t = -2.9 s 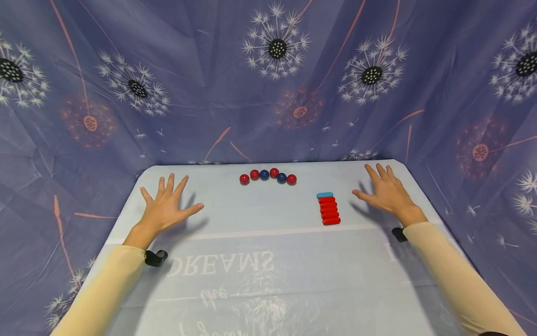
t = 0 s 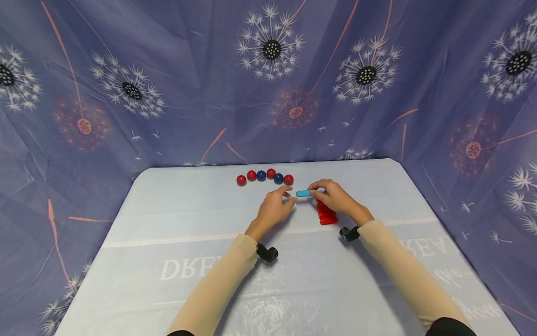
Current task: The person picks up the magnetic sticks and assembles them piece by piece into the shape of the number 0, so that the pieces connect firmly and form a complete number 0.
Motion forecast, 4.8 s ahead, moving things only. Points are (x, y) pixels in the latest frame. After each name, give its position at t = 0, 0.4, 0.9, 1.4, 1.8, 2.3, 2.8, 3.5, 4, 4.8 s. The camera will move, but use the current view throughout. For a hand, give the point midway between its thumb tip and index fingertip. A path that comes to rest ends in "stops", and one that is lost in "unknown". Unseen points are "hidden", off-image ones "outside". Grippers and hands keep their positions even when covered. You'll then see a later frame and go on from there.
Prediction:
light blue magnetic stick: (304, 193) (288, 198) (274, 201) stops
red magnetic ball: (289, 179) (289, 179) (289, 179) (289, 179) (289, 179) (289, 179) (289, 181) (285, 197) stops
left hand: (295, 194) (286, 197) (270, 201) stops
right hand: (310, 193) (293, 196) (277, 203) (274, 205) (276, 199) (286, 176) (289, 180) (285, 196) (283, 199) (283, 200)

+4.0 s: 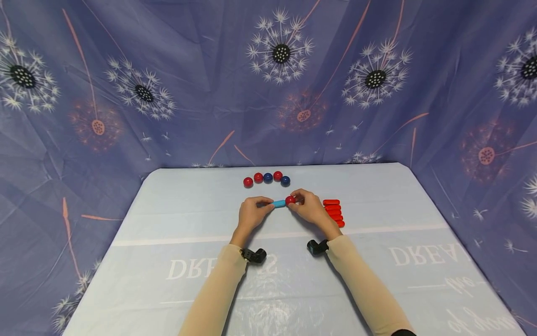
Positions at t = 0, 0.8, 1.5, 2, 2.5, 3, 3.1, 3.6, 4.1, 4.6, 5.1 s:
red magnetic ball: (248, 182) (248, 182) (248, 182) (248, 182) (250, 183) (250, 182) (250, 182) (253, 191) (260, 201) stops
left hand: (273, 204) (273, 205) (252, 188) (246, 181) (248, 182) (249, 182) (249, 183) (251, 192) (258, 201) stops

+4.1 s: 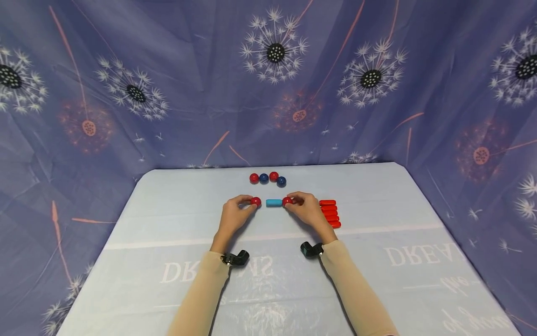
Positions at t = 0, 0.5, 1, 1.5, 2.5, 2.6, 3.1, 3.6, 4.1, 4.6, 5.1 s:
red magnetic stick: (328, 203) (328, 203) (328, 203) (328, 203) (328, 203) (326, 202) (327, 201) (321, 195) (293, 205) (278, 212) (266, 209)
right hand: (286, 202) (286, 202) (285, 202) (288, 200) (329, 197) (329, 199) (332, 199) (324, 196) (297, 207) (281, 214) (268, 212)

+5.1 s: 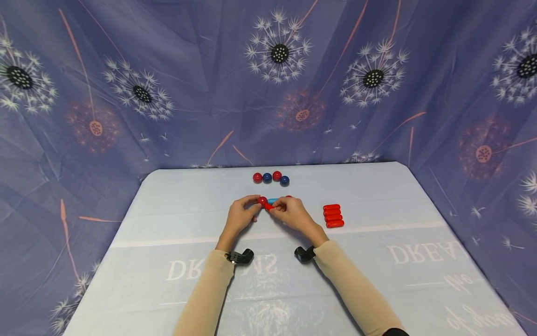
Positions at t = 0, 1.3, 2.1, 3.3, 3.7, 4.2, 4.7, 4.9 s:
dark blue magnetic ball: (284, 181) (284, 181) (284, 180) (286, 183) (278, 193) (274, 213) (267, 226) (267, 227)
right hand: (272, 211) (267, 213) (285, 178) (286, 183) (279, 193) (273, 215) (268, 229) (266, 230)

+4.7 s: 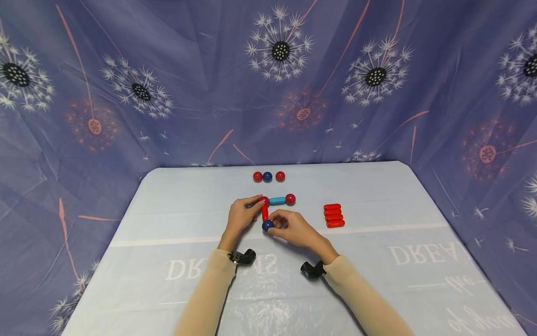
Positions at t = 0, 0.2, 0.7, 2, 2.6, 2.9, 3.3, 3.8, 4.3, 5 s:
red magnetic stick: (332, 206) (332, 206) (332, 206) (332, 206) (332, 206) (332, 204) (333, 203) (334, 201) (327, 200) (290, 218)
left hand: (263, 200) (263, 200) (263, 200) (266, 221) stops
right hand: (268, 229) (266, 230) (266, 228) (300, 206) (337, 203) (338, 205) (340, 204) (343, 203) (334, 203) (296, 221)

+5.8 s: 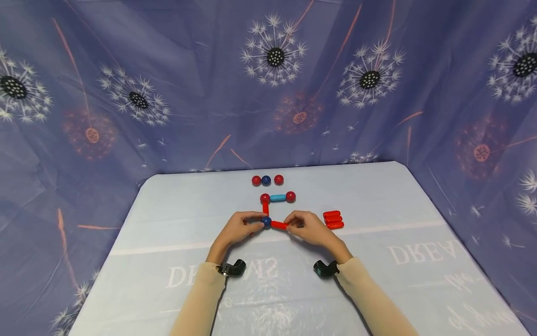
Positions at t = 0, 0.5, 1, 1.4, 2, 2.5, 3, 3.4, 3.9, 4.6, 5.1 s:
red magnetic stick: (279, 226) (277, 232) (268, 237) stops
red magnetic ball: (279, 179) (279, 179) (279, 179) (279, 179) (279, 179) (278, 180) (277, 181) (278, 181) (280, 177) (276, 209) (272, 236)
right hand: (286, 229) (281, 237) (270, 244) (268, 243) (276, 195) (279, 178) (279, 180) (279, 181) (280, 177) (277, 212) (271, 239)

